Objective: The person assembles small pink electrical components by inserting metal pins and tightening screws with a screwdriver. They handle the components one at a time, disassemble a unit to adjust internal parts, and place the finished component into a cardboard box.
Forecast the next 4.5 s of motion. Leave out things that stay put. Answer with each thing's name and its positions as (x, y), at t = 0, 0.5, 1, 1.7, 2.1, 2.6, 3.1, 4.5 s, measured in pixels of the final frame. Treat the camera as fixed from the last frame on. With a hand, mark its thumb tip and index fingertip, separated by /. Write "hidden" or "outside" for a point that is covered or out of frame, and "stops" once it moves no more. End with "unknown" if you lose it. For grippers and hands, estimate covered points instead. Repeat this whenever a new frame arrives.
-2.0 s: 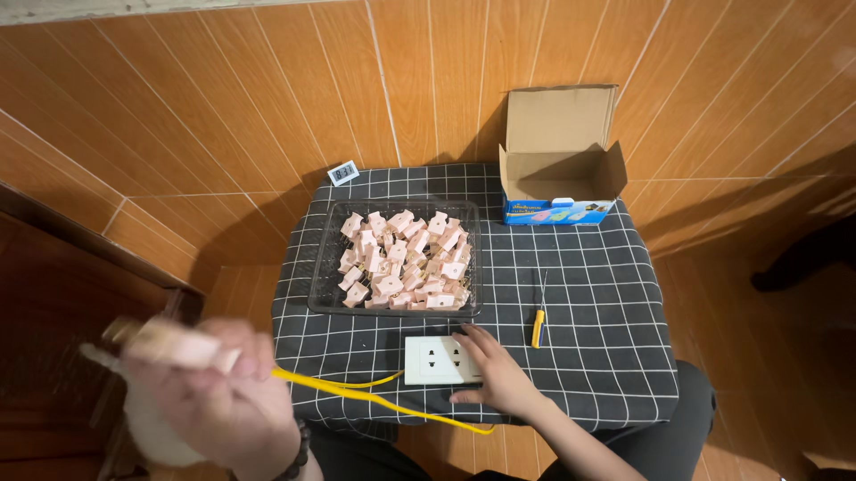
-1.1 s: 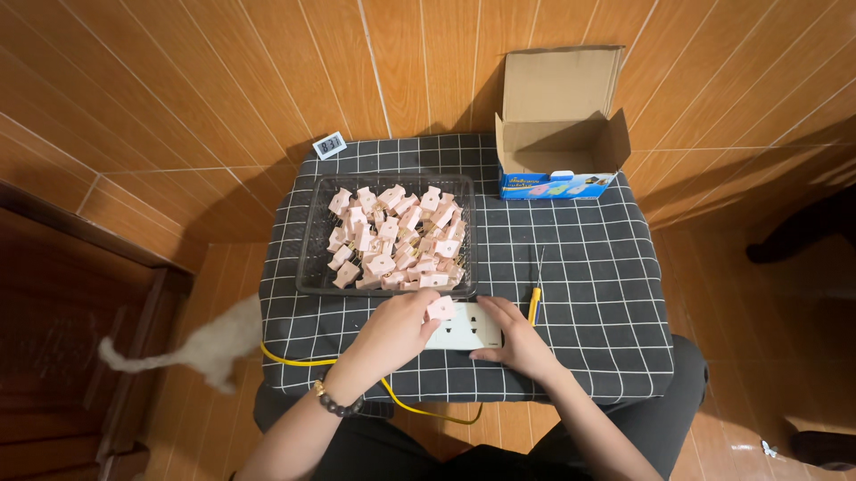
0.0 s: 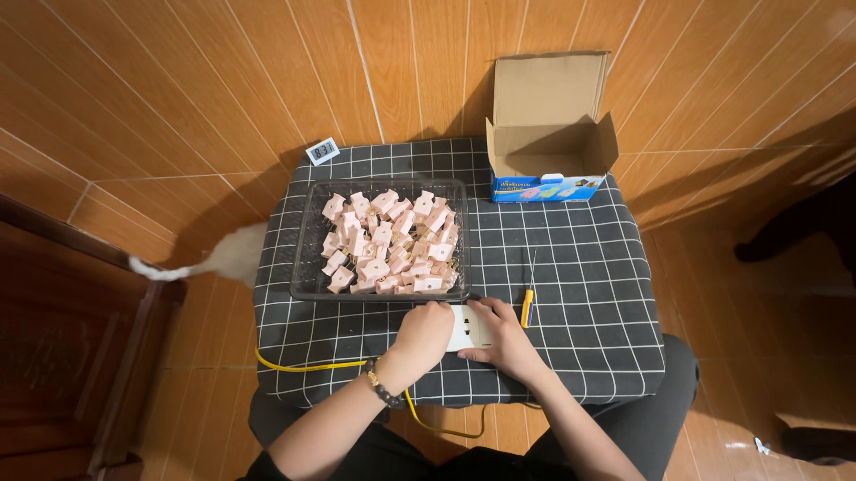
pink plug body: hidden (463, 314) (466, 319) (486, 306) (502, 295) (538, 278) (563, 244) (540, 237)
yellow-handled screwdriver: (528, 297) (528, 297) (528, 297) (528, 297) (528, 297) (528, 297) (528, 297) (499, 265)
yellow power cable: (413, 412) (418, 402) (414, 405) (421, 402) (484, 403) (514, 395) (552, 366) (551, 348)
left hand: (442, 321)/(438, 319) (457, 322)/(472, 305) (453, 326)/(458, 309) (492, 341)/(477, 325) (512, 318)/(493, 290) (544, 286)/(522, 277) (510, 280)/(518, 262) (510, 270)/(501, 257)
right hand: (460, 359)/(471, 302) (460, 360)/(470, 306) (461, 358)/(471, 300) (461, 354)/(472, 308) (462, 354)/(478, 317) (551, 294)/(530, 281) (572, 246)/(549, 249) (551, 240)/(521, 232)

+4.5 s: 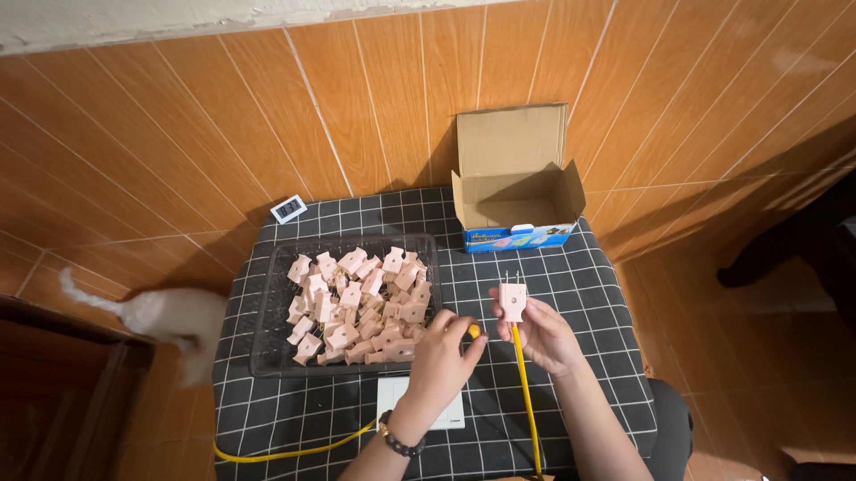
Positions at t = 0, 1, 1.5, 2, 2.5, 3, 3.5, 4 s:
pink plug body: (512, 301) (506, 306) (494, 301) (498, 298) (500, 297) (499, 297) (500, 296) (509, 290)
yellow-handled screwdriver: (473, 330) (456, 351) (451, 337) (461, 343) (470, 344) (471, 344) (477, 341) (486, 323)
left hand: (484, 337)/(475, 322) (460, 357)/(464, 343) (457, 341)/(454, 328) (468, 356)/(460, 331) (480, 358)/(469, 334) (479, 359)/(468, 336) (484, 354)/(477, 332) (487, 346)/(490, 308)
right hand: (524, 304)/(492, 295) (496, 322)/(494, 319) (492, 316)/(479, 304) (494, 311)/(487, 298) (496, 312)/(495, 290) (495, 312)/(495, 290) (496, 312)/(494, 292) (504, 304)/(505, 283)

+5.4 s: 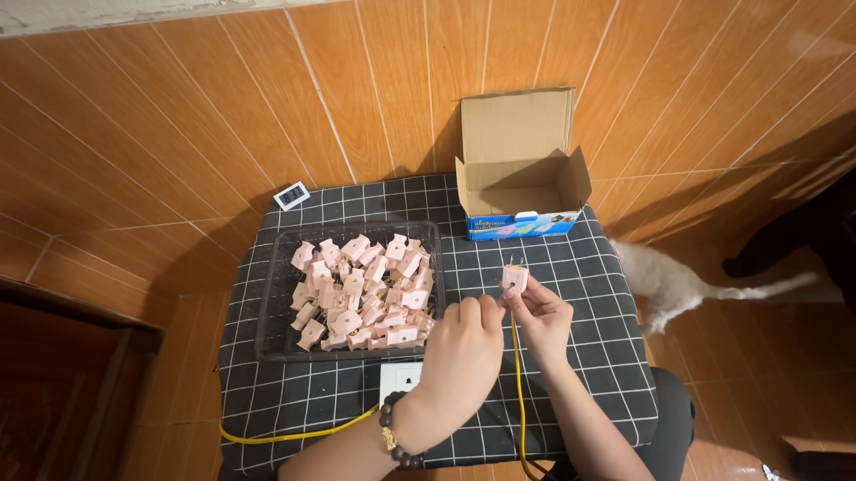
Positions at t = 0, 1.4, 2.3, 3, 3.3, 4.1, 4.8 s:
left hand: (498, 311)/(485, 309) (494, 304)/(475, 313) (480, 316)/(483, 313) (478, 336)/(476, 305) (484, 316)/(483, 307) (469, 325)/(478, 300) (466, 339)/(479, 333)

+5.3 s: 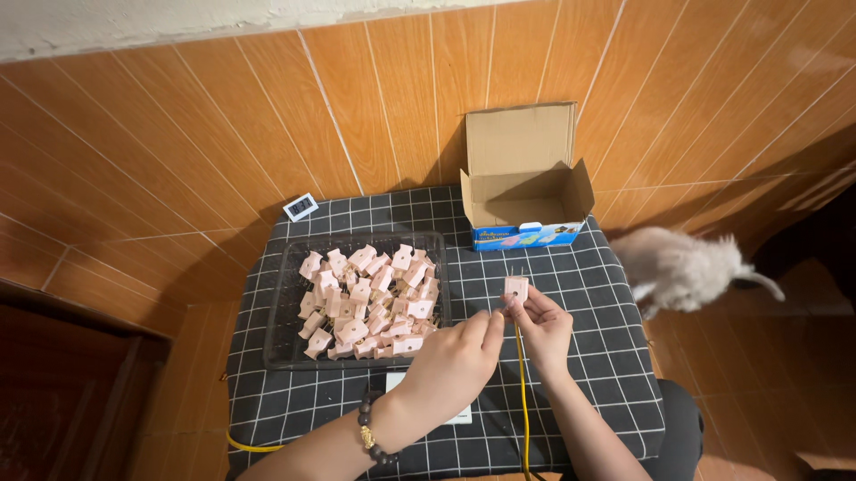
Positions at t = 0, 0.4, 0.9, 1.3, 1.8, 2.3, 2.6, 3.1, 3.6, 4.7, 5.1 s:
left hand: (475, 337)/(497, 313) (503, 322)/(490, 313) (485, 330)/(478, 316) (455, 338)/(484, 317) (451, 348)/(485, 322) (462, 340)/(485, 321) (510, 334)/(469, 354) (501, 329)/(486, 329) (494, 327)/(482, 319) (493, 327)/(487, 319) (500, 328)/(479, 299)

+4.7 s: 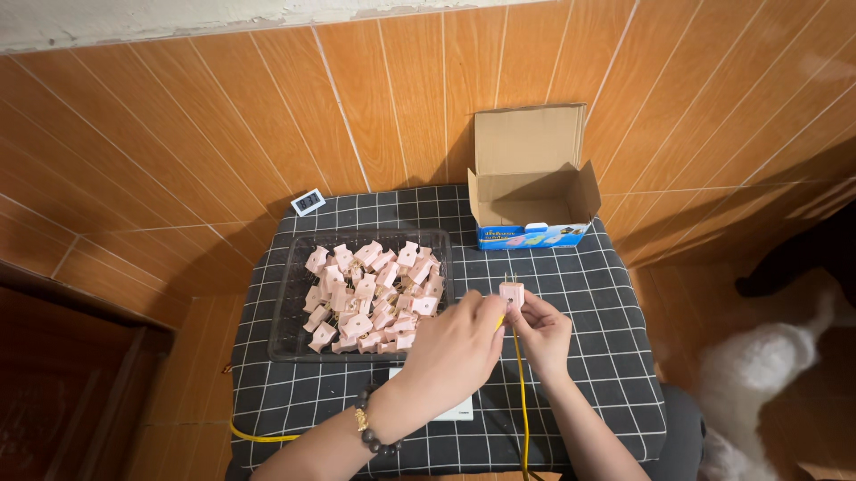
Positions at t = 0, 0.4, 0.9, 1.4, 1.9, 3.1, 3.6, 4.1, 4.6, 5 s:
yellow-handled screwdriver: (499, 321) (493, 311) (493, 314) (495, 311) (498, 313) (463, 305) (475, 316) (500, 353) (506, 363) (506, 363)
left hand: (499, 325)/(493, 317) (506, 327)/(485, 298) (491, 328)/(490, 294) (496, 321)/(513, 294) (494, 326)/(496, 304) (479, 300)/(452, 306) (490, 320)/(475, 310) (498, 375)/(508, 353) (508, 316)/(506, 283) (520, 317)/(523, 272)
right hand: (508, 307)/(514, 287) (507, 305)/(508, 290) (506, 304)/(507, 288) (505, 306)/(509, 287) (506, 302)/(516, 286) (507, 299)/(520, 287) (513, 293)/(513, 294) (518, 294)/(507, 296) stops

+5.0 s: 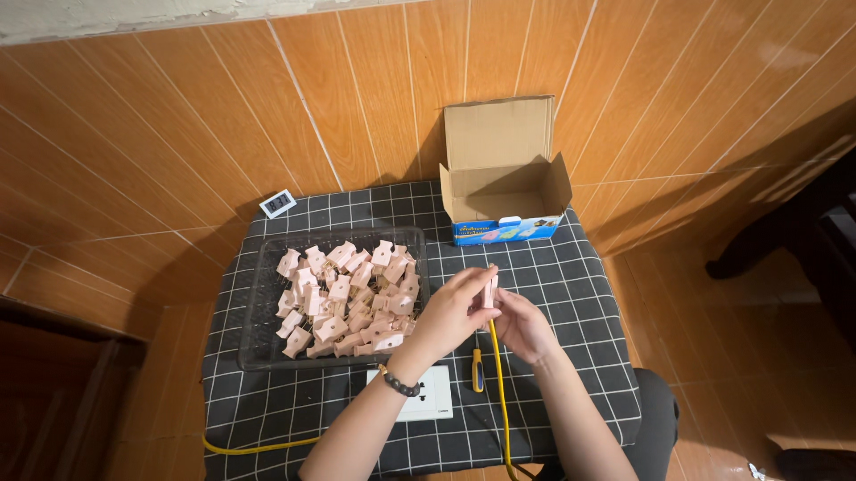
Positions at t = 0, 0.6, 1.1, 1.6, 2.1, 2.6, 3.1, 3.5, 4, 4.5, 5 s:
pink plug body: (491, 291) (497, 294) (499, 290) (497, 289) (507, 285) (506, 287) (502, 283) (512, 295) (507, 300) (507, 300) hidden
pink plug cover half: hidden hidden (485, 291) (482, 293) (481, 316) (500, 335) stops
yellow power cable: (506, 421) (510, 426) (514, 425) (514, 425) (519, 428) (518, 429) (517, 426) (517, 430) (500, 428) (498, 427) (480, 425)
left hand: (495, 312)/(496, 267) (498, 318)/(496, 277) (489, 312)/(488, 271) (490, 315)/(481, 276) (492, 334)/(477, 301) (497, 358)/(486, 321) (513, 353)/(519, 353) (515, 352)/(519, 357) (510, 364)/(499, 382) (508, 365)/(505, 364) (482, 318)/(491, 316)
right hand: (498, 287)/(477, 288) (500, 295)/(491, 300) (493, 298)/(488, 297) (491, 299)/(484, 294) (504, 298)/(491, 283) (505, 298)/(491, 287) (504, 293)/(489, 292) (516, 297)/(511, 307) (524, 279)/(502, 286) (511, 294)/(504, 289) (503, 304)/(495, 289)

